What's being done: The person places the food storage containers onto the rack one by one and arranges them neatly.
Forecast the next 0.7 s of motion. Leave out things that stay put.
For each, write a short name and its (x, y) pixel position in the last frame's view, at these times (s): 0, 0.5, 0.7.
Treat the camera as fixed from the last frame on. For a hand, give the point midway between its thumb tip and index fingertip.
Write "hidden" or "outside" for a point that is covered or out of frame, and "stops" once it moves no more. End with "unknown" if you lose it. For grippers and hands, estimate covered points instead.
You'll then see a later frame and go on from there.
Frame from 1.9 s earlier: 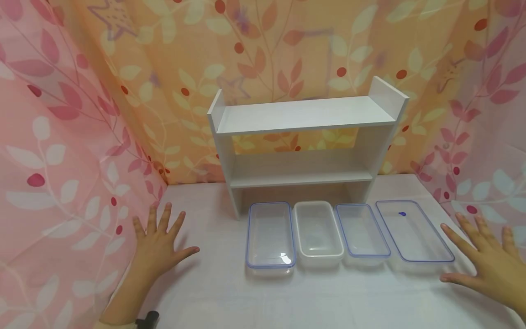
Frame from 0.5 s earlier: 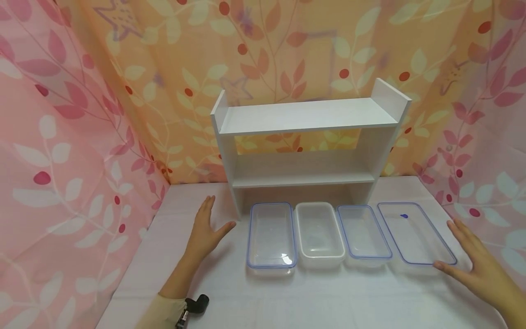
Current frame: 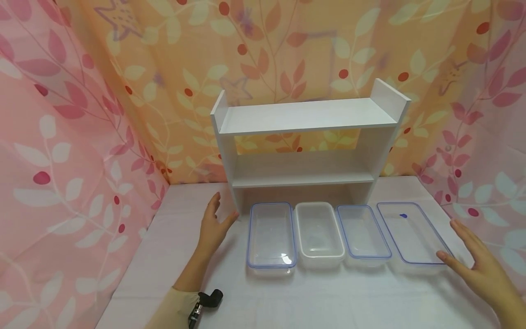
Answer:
left hand: (226, 203) (235, 200) (238, 198)

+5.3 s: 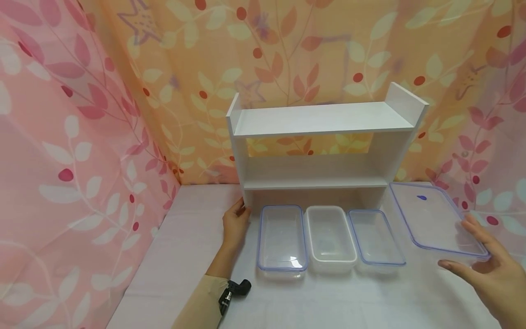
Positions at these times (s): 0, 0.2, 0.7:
large clear container with blue-rimmed lid and blue vent: (436, 225) (431, 225) (422, 220)

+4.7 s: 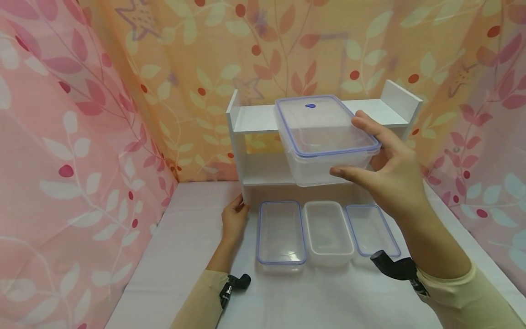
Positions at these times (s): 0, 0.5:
large clear container with blue-rimmed lid and blue vent: (325, 135) (312, 126)
right hand: (344, 145) (327, 133)

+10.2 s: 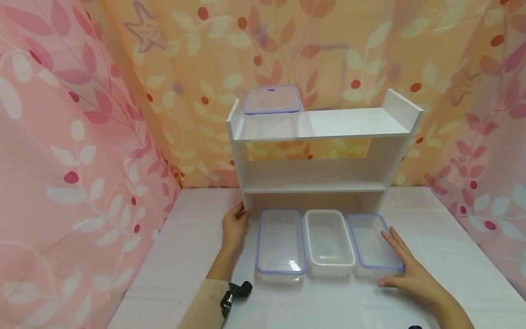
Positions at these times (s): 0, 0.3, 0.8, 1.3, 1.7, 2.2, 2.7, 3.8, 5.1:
small clear container with blue-rimmed lid: (375, 244) (375, 244) (375, 244) (378, 243) (382, 241) (387, 238) (388, 233) (383, 229) (383, 206)
right hand: (384, 260) (383, 260) (383, 259) (386, 257) (393, 255) (400, 251) (402, 246) (398, 245) (401, 221)

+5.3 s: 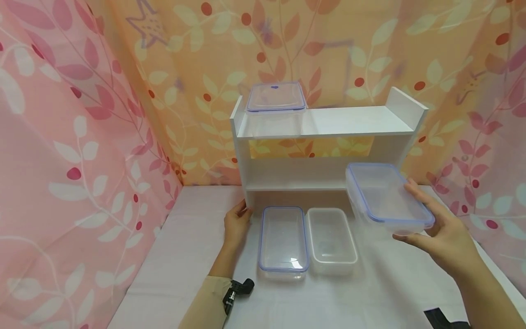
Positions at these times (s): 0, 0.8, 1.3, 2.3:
small clear container with blue-rimmed lid: (387, 199) (390, 182) (397, 170) (404, 149)
right hand: (405, 213) (408, 195) (416, 183) (425, 156)

